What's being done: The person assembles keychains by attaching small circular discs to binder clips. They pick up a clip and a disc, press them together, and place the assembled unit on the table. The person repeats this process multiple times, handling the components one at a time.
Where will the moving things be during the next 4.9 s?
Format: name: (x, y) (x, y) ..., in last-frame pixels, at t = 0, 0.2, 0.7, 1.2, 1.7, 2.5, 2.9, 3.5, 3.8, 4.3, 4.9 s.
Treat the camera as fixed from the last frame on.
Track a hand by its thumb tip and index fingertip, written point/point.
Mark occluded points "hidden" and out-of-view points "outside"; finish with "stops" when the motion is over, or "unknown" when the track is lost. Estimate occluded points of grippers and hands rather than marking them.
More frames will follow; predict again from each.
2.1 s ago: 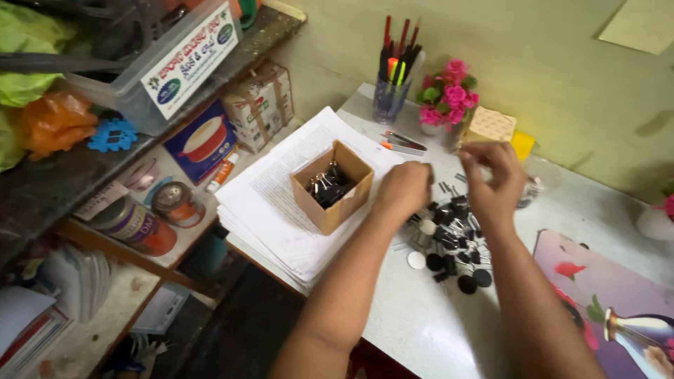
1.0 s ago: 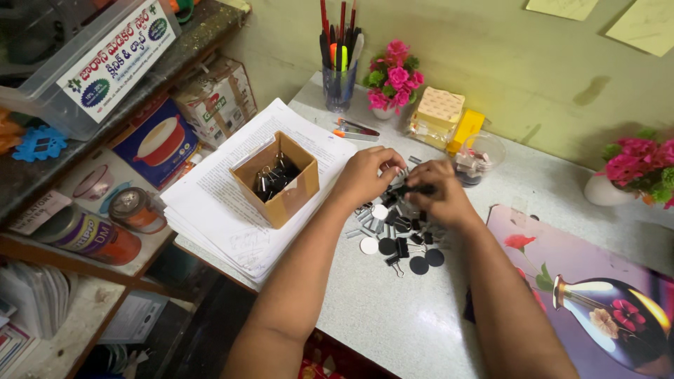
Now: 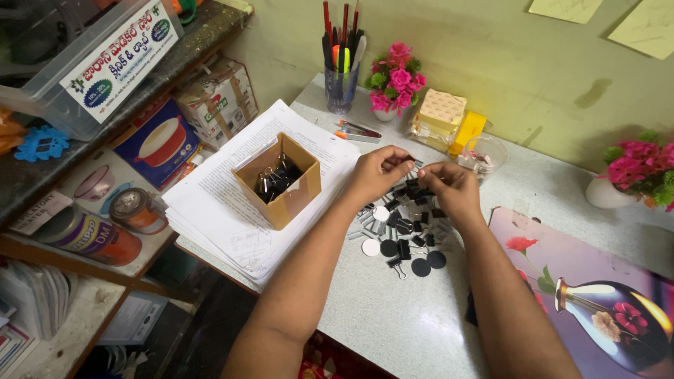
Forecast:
small black binder clip: (410, 160) (407, 160) (411, 150) (272, 172) hidden hidden hidden hidden hidden hidden hidden
small black binder clip: hidden hidden hidden hidden hidden (418, 185) (419, 172) (416, 169) (432, 156) hidden hidden
left hand: (411, 165)/(409, 158) (410, 167)/(404, 158) (410, 161)/(405, 146) (401, 150)/(400, 148) (392, 168)/(390, 166) (395, 177)/(404, 171) (413, 176)/(415, 166) (411, 174)/(412, 167) (401, 153)/(406, 151) (409, 163)/(408, 164) (384, 191)/(383, 186)
right hand: (422, 174)/(422, 174) (421, 173)/(422, 172) (426, 160)/(430, 159) (281, 170)/(275, 163) (436, 159)/(434, 159) (417, 196)/(416, 182) (421, 183)/(420, 178) (416, 182)/(417, 177) (429, 161)/(433, 159) (289, 164)/(289, 149) (424, 207)/(413, 183)

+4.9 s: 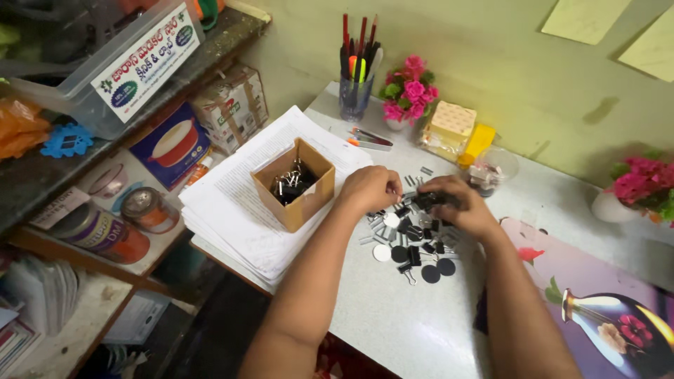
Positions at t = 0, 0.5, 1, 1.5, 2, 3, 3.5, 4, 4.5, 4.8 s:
small black binder clip: hidden (430, 200) (418, 200) (423, 172) (432, 166) hidden hidden hidden hidden hidden
left hand: (396, 199)/(396, 195) (408, 203)/(417, 205) (403, 191)/(416, 186) (426, 181)/(423, 174) (414, 185)/(410, 170) (403, 180)/(411, 178) (400, 185)/(413, 183) (407, 185)/(414, 184) stops
right hand: (435, 217)/(426, 193) (429, 214)/(423, 191) (424, 211)/(420, 193) (438, 180)/(439, 178) (453, 173)/(453, 175) (430, 157)/(427, 152) (430, 204)/(427, 184) (428, 213)/(415, 192) (430, 211)/(416, 193) (426, 209)/(419, 197)

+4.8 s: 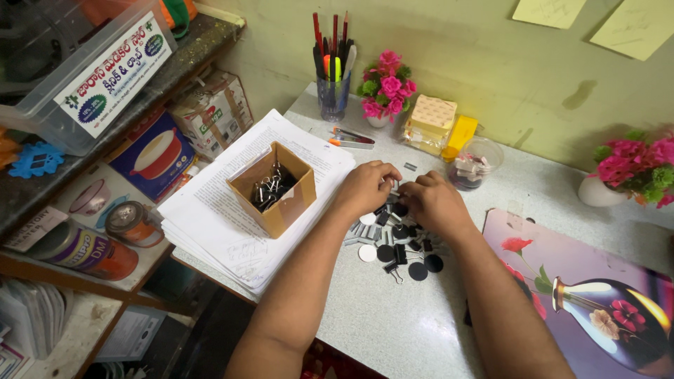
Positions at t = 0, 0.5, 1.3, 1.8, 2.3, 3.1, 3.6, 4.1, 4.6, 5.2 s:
small black binder clip: hidden hidden hidden (415, 169) (377, 145) (374, 143) (402, 171) (417, 174) (417, 168) (308, 146)
left hand: (390, 182)/(397, 179) (391, 184)/(398, 180) (390, 184)/(400, 176) (409, 187)/(413, 162) (376, 147)/(373, 140) (374, 145)/(372, 138) (390, 166)/(400, 160) (399, 173)/(414, 168) (401, 166)/(402, 154) (399, 155)/(401, 141)
right hand: (409, 203)/(402, 192) (412, 202)/(406, 191) (417, 207)/(400, 191) (422, 177)/(424, 161) (400, 211)/(382, 193) (398, 223)/(377, 209) (416, 174)/(422, 166) (408, 184)/(426, 160) (417, 177)/(422, 163) (317, 162)/(313, 135)

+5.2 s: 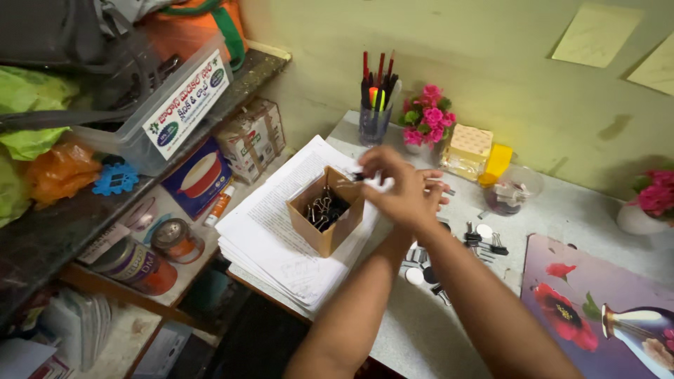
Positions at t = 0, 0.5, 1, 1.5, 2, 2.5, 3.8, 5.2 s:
small black binder clip: hidden hidden hidden (422, 211) (424, 193) (448, 199) (325, 191) hidden
left hand: (438, 184)/(438, 172) (434, 183)/(430, 180) (425, 227)/(423, 214) (427, 217)/(429, 206) (420, 190)/(430, 185) (440, 199)/(443, 188) (445, 209)/(444, 193) (434, 222)/(426, 216)
right hand: (366, 190)/(364, 165) (422, 180)/(421, 165) (467, 239)/(458, 227) (434, 254)/(427, 236) (433, 246)/(426, 233) (457, 213)/(456, 200) (336, 188)/(331, 183) (475, 219)/(470, 212)

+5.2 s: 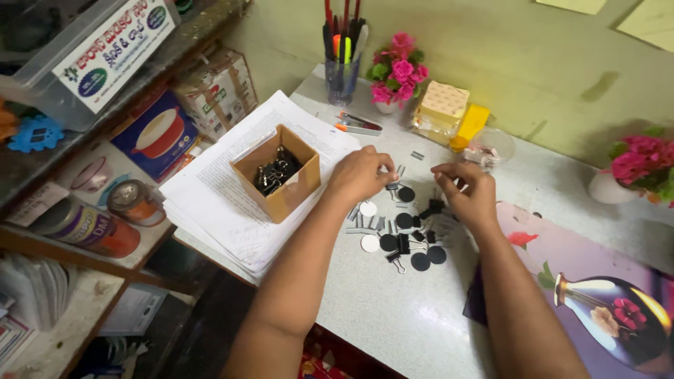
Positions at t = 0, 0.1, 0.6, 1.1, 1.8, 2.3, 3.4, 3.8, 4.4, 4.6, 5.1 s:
small black binder clip: hidden hidden hidden (424, 184) (427, 187) (435, 167) (283, 153) hidden hidden hidden hidden
small black binder clip: (392, 187) (381, 184) (396, 182) (393, 167) (393, 176) (419, 165) (402, 151) (408, 152) (418, 154) stops
left hand: (397, 180)/(390, 174) (384, 192)/(379, 174) (403, 199)/(403, 186) (401, 175)/(398, 170) (386, 184)/(390, 172) (420, 169)/(424, 157) (410, 158)/(402, 141) (395, 140)/(398, 128) (413, 157)/(407, 155) (413, 164)/(412, 152) (414, 164)/(416, 152)
right hand: (440, 177)/(437, 170) (438, 193)/(430, 182) (430, 197)/(426, 180) (446, 182)/(438, 166) (427, 197)/(422, 179) (443, 167)/(438, 159) (301, 153)/(297, 141) (360, 141)/(344, 128) (423, 167)/(424, 154) (430, 165)/(430, 155) (431, 167)/(427, 163)

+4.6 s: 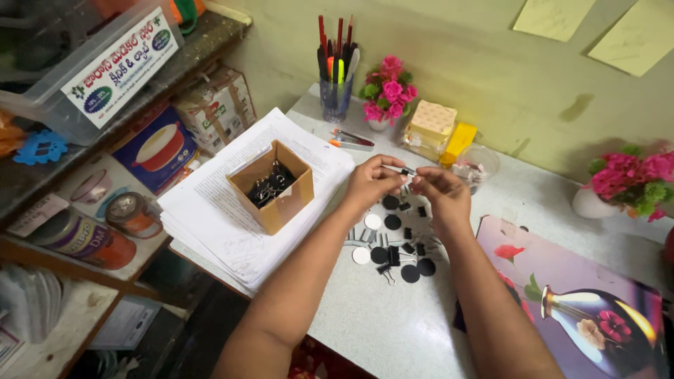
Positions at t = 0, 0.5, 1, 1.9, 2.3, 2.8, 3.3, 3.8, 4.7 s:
small black binder clip: (406, 172) (408, 172) (288, 174) hidden hidden hidden hidden hidden hidden
small black binder clip: hidden hidden hidden hidden (355, 164) (364, 162) (366, 172) (385, 181) (371, 163)
left hand: (402, 179)/(401, 167) (403, 178)/(405, 167) (391, 179)/(387, 165) (376, 196)/(373, 191) (365, 163)/(371, 159) (365, 165)/(366, 153) (367, 174)/(375, 171) (379, 180)/(390, 175) (368, 158)/(376, 149)
right hand: (418, 180)/(419, 170) (419, 181)/(415, 178) (301, 175)/(301, 166) (409, 218)/(404, 202) (401, 202)/(391, 190) (381, 208)/(374, 199) (386, 210)/(377, 198) (391, 191)/(392, 180) (394, 203)/(389, 192)

